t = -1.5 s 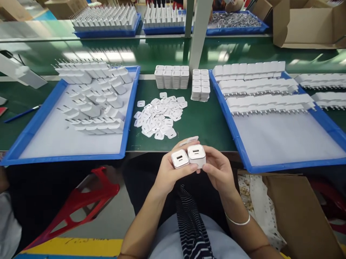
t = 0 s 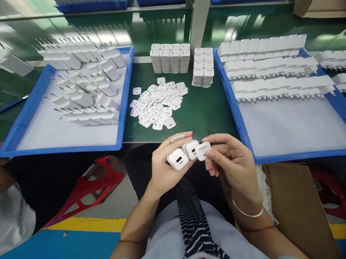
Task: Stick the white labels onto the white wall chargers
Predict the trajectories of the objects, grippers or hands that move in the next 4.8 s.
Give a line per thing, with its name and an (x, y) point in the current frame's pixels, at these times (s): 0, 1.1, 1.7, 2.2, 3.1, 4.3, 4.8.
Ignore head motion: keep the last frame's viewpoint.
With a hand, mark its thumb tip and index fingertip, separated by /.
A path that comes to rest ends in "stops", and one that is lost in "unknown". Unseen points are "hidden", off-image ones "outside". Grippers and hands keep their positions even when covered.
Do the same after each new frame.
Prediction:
pair of white wall chargers: (184, 155) (186, 158) (186, 158) (185, 156) (188, 164) (191, 160) (190, 161)
white square label: (203, 150) (195, 151) (194, 152) (194, 151) (197, 163) (204, 162) (203, 163)
white square label: (178, 137) (179, 141) (180, 141) (179, 139) (187, 147) (190, 160) (188, 161)
left hand: (197, 159)/(196, 141) (194, 158)/(197, 143) (194, 158)/(198, 143) (200, 159)/(197, 141) (202, 176)/(200, 157) (207, 172)/(203, 160) (206, 171)/(203, 159)
right hand: (204, 151)/(204, 142) (196, 152)/(199, 142) (194, 153)/(211, 147) (192, 152)/(209, 145) (187, 148)/(187, 146) (188, 159)/(187, 154) (187, 159)/(186, 157)

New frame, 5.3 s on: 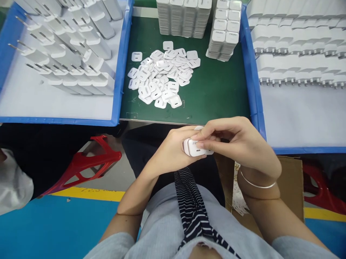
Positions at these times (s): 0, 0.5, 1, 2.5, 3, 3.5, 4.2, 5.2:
pair of white wall chargers: (197, 147) (200, 148) (199, 145) (68, 104) hidden hidden hidden hidden
white square label: (197, 147) (194, 147) (189, 144) hidden hidden hidden hidden hidden
white square label: (199, 128) (201, 128) (200, 125) hidden hidden (204, 161) (201, 157) (197, 152)
left hand: (212, 156)/(213, 147) (212, 158)/(213, 144) (213, 159)/(218, 137) (110, 116)/(114, 116) unknown
right hand: (195, 143)/(196, 147) (199, 135)/(198, 133) (206, 138)/(208, 121) (198, 156)/(191, 151) outside (340, 64)/outside (330, 56)/outside unknown

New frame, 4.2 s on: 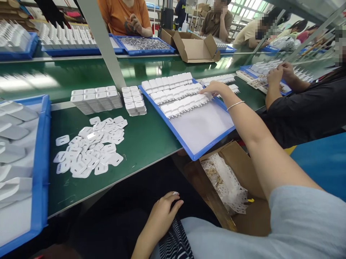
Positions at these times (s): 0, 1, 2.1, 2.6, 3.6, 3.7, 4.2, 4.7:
pair of white wall chargers: (207, 96) hidden (211, 101) (217, 111) (161, 165) (143, 183) (112, 201) (125, 216)
white square label: (176, 194) (171, 190) (168, 191) (168, 188) (154, 155) (144, 155) (118, 173) (134, 188)
left hand: (180, 200)/(183, 197) (177, 196)/(177, 193) (174, 197)/(173, 194) (175, 194)/(175, 192) (191, 178)/(164, 146) (184, 169)/(157, 144) (148, 190)/(133, 163) (153, 212)/(148, 190)

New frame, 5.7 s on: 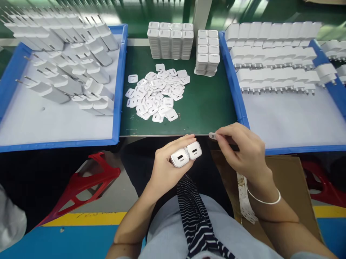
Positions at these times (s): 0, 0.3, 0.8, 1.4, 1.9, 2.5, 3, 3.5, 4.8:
pair of white wall chargers: (187, 155) (186, 153) (185, 154) (187, 155) (188, 156) (183, 154) (170, 152) (162, 158) (193, 165)
white square label: (213, 136) (214, 138) (198, 150) (196, 150) (196, 151) (192, 149) (177, 148) (169, 155) (203, 164)
white square label: (171, 115) (171, 115) (171, 115) (171, 115) (171, 115) (171, 115) (171, 115) (174, 124) (202, 137)
left hand: (195, 158)/(197, 141) (195, 156)/(196, 137) (195, 158)/(198, 139) (194, 157)/(199, 141) (194, 158)/(201, 143) (191, 157)/(194, 141) (184, 159)/(178, 140) (177, 166)/(167, 138) (201, 171)/(207, 150)
right hand: (219, 135)/(216, 139) (217, 142)/(219, 142) (203, 152)/(201, 145) (199, 152)/(202, 143) (199, 155)/(211, 146) (191, 152)/(206, 147) (182, 141)/(186, 133) (176, 125)/(177, 125) (200, 142)/(209, 144)

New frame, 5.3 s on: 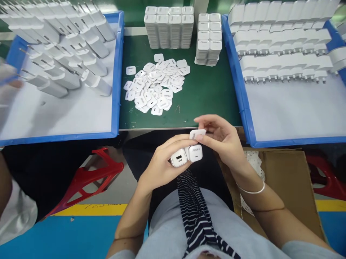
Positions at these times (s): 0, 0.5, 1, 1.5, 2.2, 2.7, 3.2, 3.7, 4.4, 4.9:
pair of white wall chargers: (187, 155) (186, 150) (184, 147) (183, 147) (184, 147) (184, 147) (184, 148) stops
white square label: (196, 153) (195, 148) (191, 137) (190, 138) (190, 137) (193, 141) (191, 141) (190, 140) (195, 147) (193, 142)
white square label: (197, 135) (209, 135) (183, 151) (182, 151) (182, 151) (182, 151) (182, 152) (182, 151) (177, 153) (177, 154)
left hand: (193, 160)/(201, 144) (192, 156)/(193, 131) (196, 152)/(180, 121) (194, 151)/(182, 122) (194, 151)/(186, 126) (194, 150)/(191, 131) (192, 152)/(189, 130) (192, 151)/(189, 130) (197, 157)/(180, 129) (197, 158)/(178, 128)
right hand: (196, 137)/(197, 130) (209, 141)/(208, 132) (184, 155)/(185, 143) (182, 153)/(183, 144) (183, 153)/(183, 144) (182, 154)/(192, 137) (181, 154)/(192, 136) (180, 153)/(191, 136) (192, 153)/(191, 142) (182, 159)/(174, 149)

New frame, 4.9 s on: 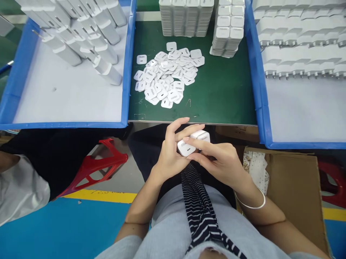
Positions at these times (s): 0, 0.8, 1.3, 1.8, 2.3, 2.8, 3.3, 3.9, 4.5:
pair of white wall chargers: (194, 142) (177, 136) (149, 124) (123, 114) (99, 104) stops
white square label: (204, 137) (189, 130) hidden hidden hidden hidden hidden hidden hidden
white square label: (186, 147) (167, 141) hidden hidden hidden hidden hidden hidden hidden
left hand: (207, 154)/(189, 120) (188, 142)/(170, 116) unknown
right hand: (190, 153)/(182, 142) (189, 176)/(177, 150) (185, 155)/(176, 149) (200, 154)/(191, 151) outside outside (341, 57)/outside (333, 65)/outside (335, 108)/outside

